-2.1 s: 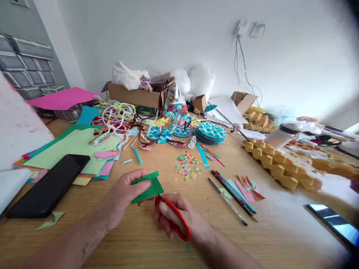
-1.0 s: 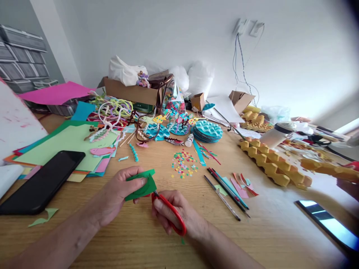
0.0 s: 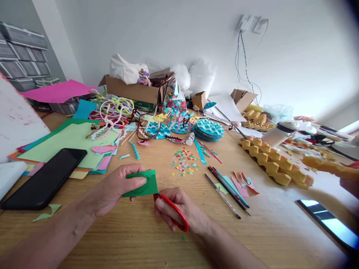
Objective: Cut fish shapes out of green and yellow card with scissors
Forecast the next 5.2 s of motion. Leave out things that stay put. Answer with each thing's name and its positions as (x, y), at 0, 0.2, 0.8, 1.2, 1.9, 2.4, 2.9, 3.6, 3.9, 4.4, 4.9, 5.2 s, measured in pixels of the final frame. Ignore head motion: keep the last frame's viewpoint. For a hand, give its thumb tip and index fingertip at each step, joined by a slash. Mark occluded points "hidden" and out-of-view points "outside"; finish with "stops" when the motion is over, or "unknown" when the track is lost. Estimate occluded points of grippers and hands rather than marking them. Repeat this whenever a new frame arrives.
green card with fish outline: (141, 184) (141, 185) (141, 185) (140, 185) (144, 179) (145, 172) (142, 173) stops
left hand: (149, 179)/(146, 183) (149, 181)/(146, 184) (149, 179)/(145, 183) (147, 180)/(145, 181) (147, 170)/(146, 168) (151, 174)/(147, 181) (150, 172)/(147, 178) (149, 173)/(148, 179) (150, 173)/(146, 182) (148, 171)/(146, 180) (149, 171)/(148, 179) (149, 172)/(145, 177)
right hand: (155, 198)/(158, 217) (151, 202)/(159, 217) (153, 202)/(160, 215) (153, 202)/(160, 216) (155, 196)/(161, 211) (156, 190)/(156, 210) (153, 193)/(155, 211) (153, 194)/(155, 210) (154, 193)/(155, 211) (154, 194)/(157, 212) (152, 195)/(157, 212) (151, 197)/(158, 212)

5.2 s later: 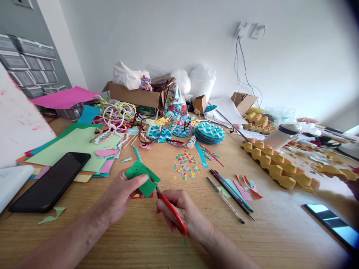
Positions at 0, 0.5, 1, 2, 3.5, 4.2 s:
green card with fish outline: (143, 178) (143, 178) (144, 179) (148, 183) (154, 186) (152, 188)
left hand: (150, 175)/(147, 180) (150, 175)/(149, 181) (152, 176)/(153, 179) (152, 176)/(148, 180) (156, 178)/(150, 185) (154, 179)/(152, 186)
right hand: (153, 201)/(160, 216) (156, 200)/(159, 216) (155, 199)/(160, 214) (161, 198)/(161, 216) (157, 197)/(158, 214) (157, 198)/(158, 217)

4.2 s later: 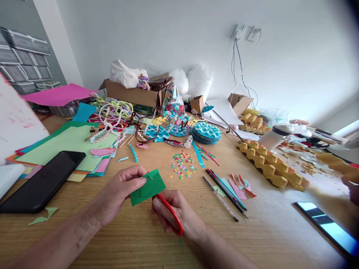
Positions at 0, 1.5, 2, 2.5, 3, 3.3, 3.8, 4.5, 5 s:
green card with fish outline: (147, 188) (141, 191) (139, 193) (137, 192) (144, 177) (140, 181) stops
left hand: (150, 178)/(147, 185) (147, 182)/(142, 187) (145, 185)/(138, 189) (143, 181)/(138, 185) (150, 174)/(151, 178) (149, 175)/(146, 181) (149, 177)/(148, 183) (148, 176)/(145, 183) (147, 176)/(145, 181)
right hand: (152, 197)/(153, 216) (154, 204)/(157, 220) (152, 206)/(157, 221) (150, 205)/(157, 220) (155, 193)/(154, 211) (152, 196)/(151, 212) stops

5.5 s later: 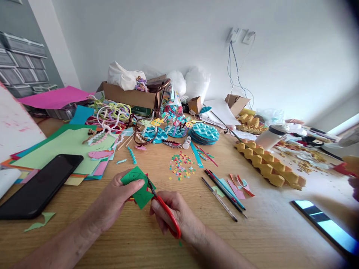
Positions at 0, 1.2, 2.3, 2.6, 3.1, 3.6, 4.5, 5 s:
green card with fish outline: (138, 186) (137, 188) (136, 189) (137, 189) (137, 188) (137, 188) (131, 191) (131, 192)
left hand: (148, 180)/(145, 186) (148, 180)/(144, 185) (147, 181)/(141, 187) (148, 180)/(142, 187) (148, 180)/(144, 188) (147, 180)/(143, 188) (145, 184)/(136, 190) (144, 184)/(138, 191)
right hand: (150, 200)/(152, 217) (147, 202)/(154, 217) (149, 203)/(156, 218) (148, 203)/(157, 219) (150, 201)/(154, 218) (152, 201)/(155, 221) (148, 208)/(154, 223) (148, 208)/(154, 223)

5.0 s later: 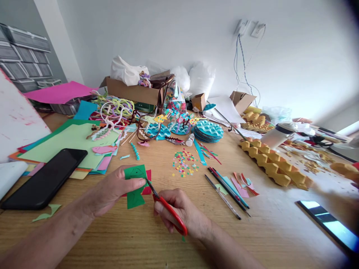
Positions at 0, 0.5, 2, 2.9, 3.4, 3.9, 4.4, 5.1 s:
left hand: (148, 180)/(142, 186) (148, 181)/(145, 186) (151, 177)/(147, 183) (151, 178)/(148, 181) (150, 176)/(148, 182) (152, 177)/(150, 182) (151, 179)/(148, 184) (149, 178)/(144, 183)
right hand: (152, 203)/(158, 218) (152, 203)/(158, 219) (156, 198)/(156, 215) (153, 197)/(159, 214) (152, 198)/(159, 215) (153, 197)/(159, 213) (149, 201)/(165, 215) (151, 200)/(158, 216)

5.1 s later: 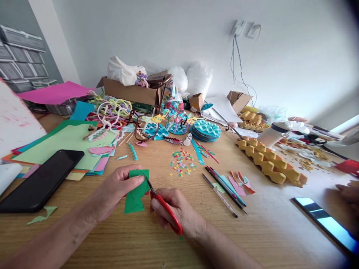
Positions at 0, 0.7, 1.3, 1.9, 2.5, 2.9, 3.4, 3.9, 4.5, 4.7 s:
green card with fish outline: (137, 191) (138, 191) (136, 191) (137, 192) (137, 193) (137, 193) (136, 194) (136, 196) (136, 191) (135, 183)
red-handled scissors: (164, 205) (164, 205) (163, 204) (163, 205) (163, 204) (163, 205) (163, 205) (163, 205) (171, 194) (171, 188)
left hand: (146, 178)/(141, 183) (146, 177)/(142, 183) (147, 176)/(144, 181) (148, 178)/(144, 181) (148, 178)/(145, 181) (148, 180)/(145, 183) (147, 179)/(143, 183) (149, 182)/(148, 186) (149, 177)/(147, 180) (144, 170)/(140, 173)
right hand: (148, 200)/(155, 215) (150, 198)/(157, 215) (148, 200)/(157, 217) (148, 199)/(162, 214) (147, 200)/(161, 212) (147, 200)/(160, 214) (147, 201)/(160, 213) (147, 201)/(160, 213) (156, 186)/(162, 199) (166, 185)/(171, 193)

